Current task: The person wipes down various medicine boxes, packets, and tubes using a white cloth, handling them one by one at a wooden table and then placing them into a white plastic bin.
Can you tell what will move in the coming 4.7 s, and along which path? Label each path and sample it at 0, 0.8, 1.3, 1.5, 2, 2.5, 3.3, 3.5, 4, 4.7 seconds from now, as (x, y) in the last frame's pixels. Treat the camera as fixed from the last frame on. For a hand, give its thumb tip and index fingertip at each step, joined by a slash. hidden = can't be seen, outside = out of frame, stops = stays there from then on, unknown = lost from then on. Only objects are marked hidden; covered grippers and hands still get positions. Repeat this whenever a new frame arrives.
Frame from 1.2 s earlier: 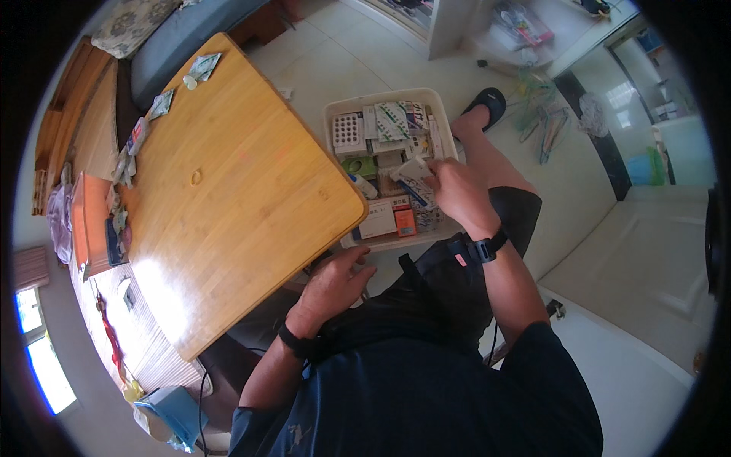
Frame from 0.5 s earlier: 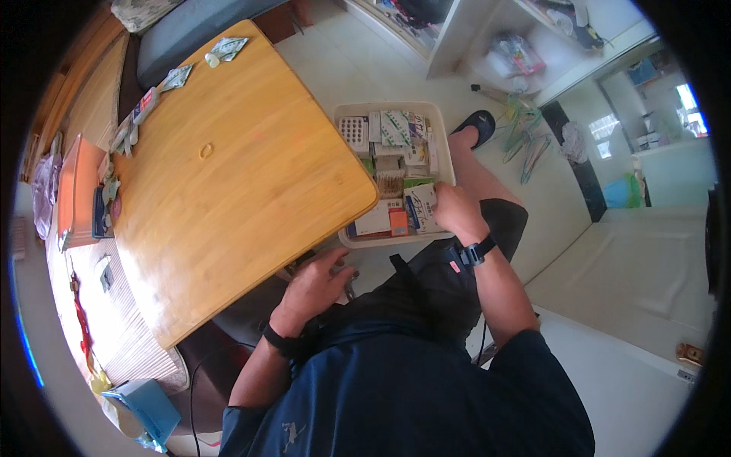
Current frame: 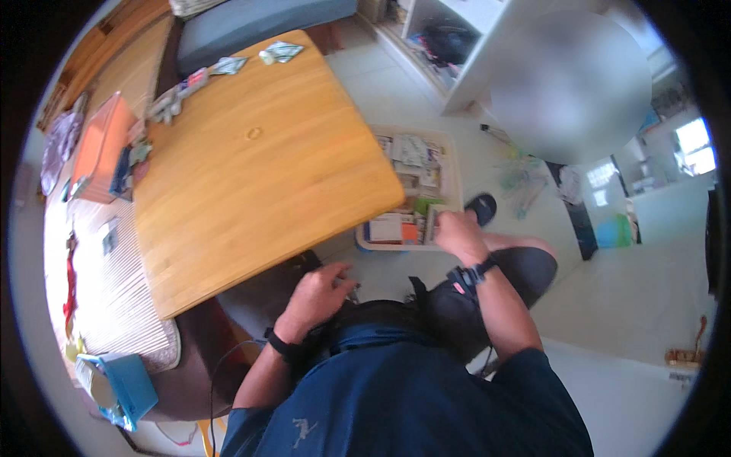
crumpled white cloth: hidden (456, 216) (458, 250) (448, 243) (433, 240) (398, 228) (329, 216) (302, 201) (292, 175) (247, 229)
blue and white box with eye picture: (121, 171) (121, 171) (121, 171) (121, 171) (121, 171) (136, 167) (125, 182) (197, 187) (228, 200) (260, 215)
left hand: (356, 283)/(353, 266) (362, 280)/(364, 255) (328, 299)/(333, 271) (312, 303)/(314, 274) (164, 193)/(157, 188) (137, 187)/(125, 189) (113, 202)/(110, 198) (172, 198)/(169, 186) (228, 230)/(202, 188) (269, 254)/(240, 199)
right hand: (444, 231)/(445, 231) (458, 214)/(461, 193) (457, 246)/(461, 230) (447, 245)/(453, 225) (444, 235)/(443, 223) (405, 227)/(405, 205) (337, 216)/(336, 194) (301, 197)/(299, 181) (286, 179)/(293, 155) (254, 238)/(246, 226)

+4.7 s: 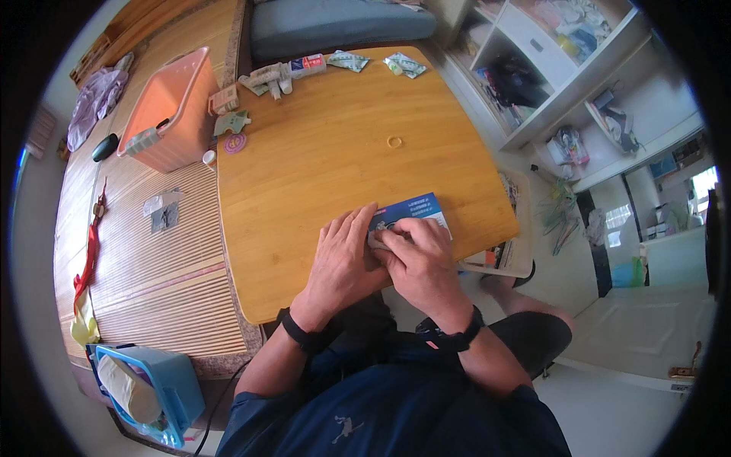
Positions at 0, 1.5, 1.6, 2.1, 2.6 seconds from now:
crumpled white cloth: (383, 236) (426, 228) (430, 231) (430, 235) (436, 237)
blue and white box with eye picture: (409, 225) (439, 215) stops
left hand: (391, 264)/(374, 204) (412, 258)/(405, 198) stops
right hand: (387, 246)/(385, 234) (424, 251)/(428, 235) (429, 252)/(431, 237) (428, 249)/(429, 234) (437, 252)/(441, 239)

